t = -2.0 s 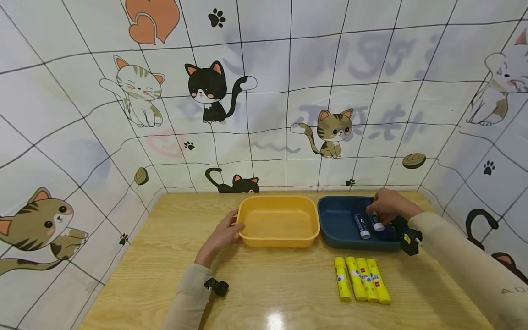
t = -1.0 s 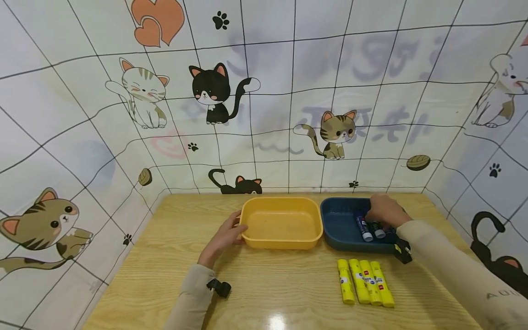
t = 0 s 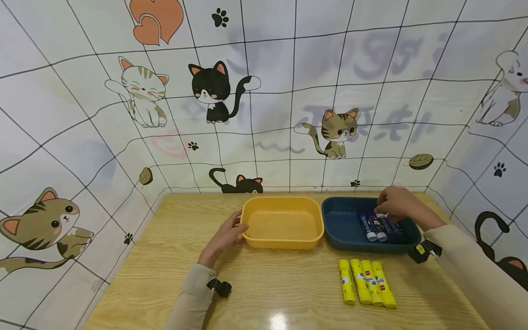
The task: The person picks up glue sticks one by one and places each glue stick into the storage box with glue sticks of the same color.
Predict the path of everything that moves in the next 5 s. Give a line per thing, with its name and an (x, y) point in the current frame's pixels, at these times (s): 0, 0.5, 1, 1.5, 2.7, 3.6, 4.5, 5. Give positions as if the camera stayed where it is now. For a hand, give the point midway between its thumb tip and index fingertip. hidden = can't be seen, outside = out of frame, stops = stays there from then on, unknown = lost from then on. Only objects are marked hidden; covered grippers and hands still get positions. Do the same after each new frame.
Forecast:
yellow glue stick: (384, 284) (384, 284) (384, 284) (384, 284) (381, 284) (391, 285) (380, 265) (362, 239)
right hand: (380, 212) (383, 219) (388, 248) (391, 267) (383, 274) (387, 272) (377, 254) (361, 228)

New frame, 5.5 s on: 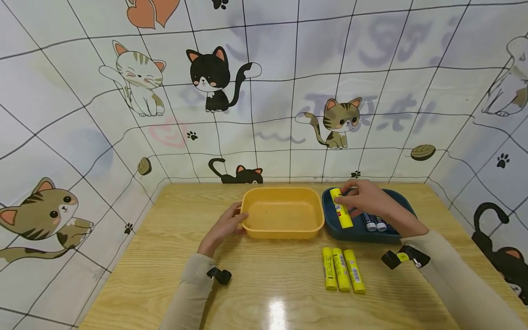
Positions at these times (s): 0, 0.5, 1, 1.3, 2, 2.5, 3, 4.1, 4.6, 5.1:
yellow glue stick: (342, 208) (322, 199) (311, 197) (308, 201) (305, 215) stops
right hand: (340, 197) (321, 190) (311, 189) (308, 197) (305, 206) (305, 205) (309, 199) (349, 249) (354, 262) (357, 269)

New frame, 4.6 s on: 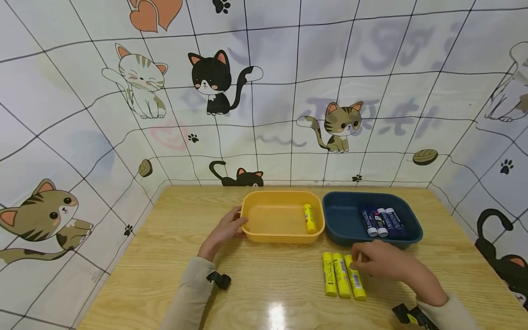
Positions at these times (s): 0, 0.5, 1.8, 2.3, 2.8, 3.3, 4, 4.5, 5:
yellow glue stick: (356, 278) (353, 278) (360, 270) (360, 269) (360, 270) (360, 269) (358, 267) (350, 260) (344, 256)
right hand: (355, 268) (358, 274) (358, 267) (357, 267) (356, 267) (354, 266) (350, 262) (342, 254) (339, 249)

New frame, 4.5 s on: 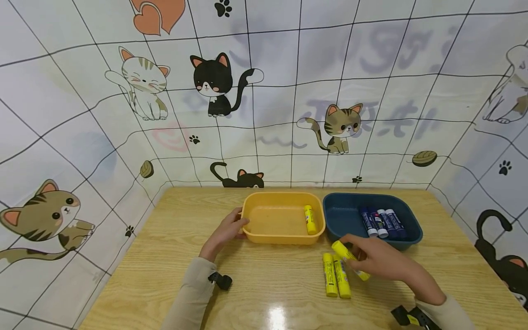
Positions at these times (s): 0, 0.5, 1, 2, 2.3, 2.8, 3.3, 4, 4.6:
yellow glue stick: (351, 260) (344, 256) (339, 254) (323, 226) (314, 216) (309, 206) (303, 202) (300, 209) (297, 220)
right hand: (343, 255) (339, 250) (334, 247) (322, 218) (313, 209) (308, 199) (302, 195) (299, 201) (297, 213)

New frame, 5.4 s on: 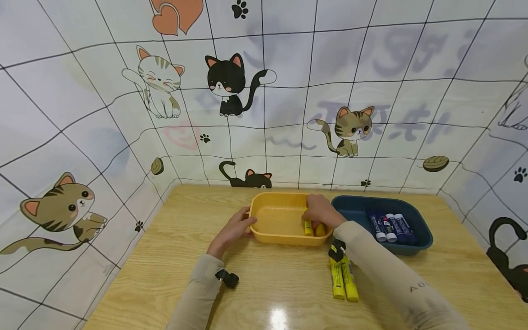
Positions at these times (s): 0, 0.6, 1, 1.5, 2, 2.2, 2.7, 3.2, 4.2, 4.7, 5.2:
yellow glue stick: (349, 280) (349, 280) (349, 280) (349, 280) (349, 280) (349, 280) (349, 279) (348, 279) (356, 279) (356, 274) (358, 270)
right hand: (308, 216) (310, 211) (312, 215) (328, 236) (340, 257) (343, 261) (341, 267) (342, 270) (345, 268) (344, 265) (348, 260)

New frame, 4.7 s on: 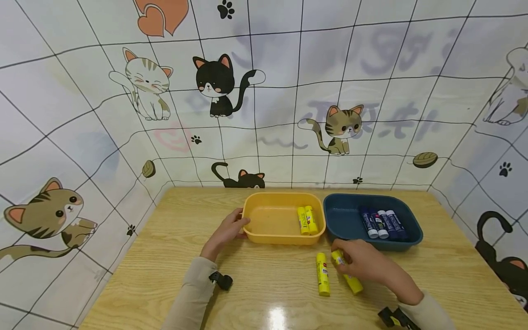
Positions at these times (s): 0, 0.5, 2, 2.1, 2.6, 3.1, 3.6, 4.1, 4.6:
yellow glue stick: (347, 271) (349, 268) (313, 230) (308, 227) (294, 208) (292, 202) (292, 212) (292, 216) (293, 219)
right hand: (336, 263) (339, 258) (304, 224) (299, 220) (288, 200) (289, 195) (290, 200) (292, 205) (293, 208)

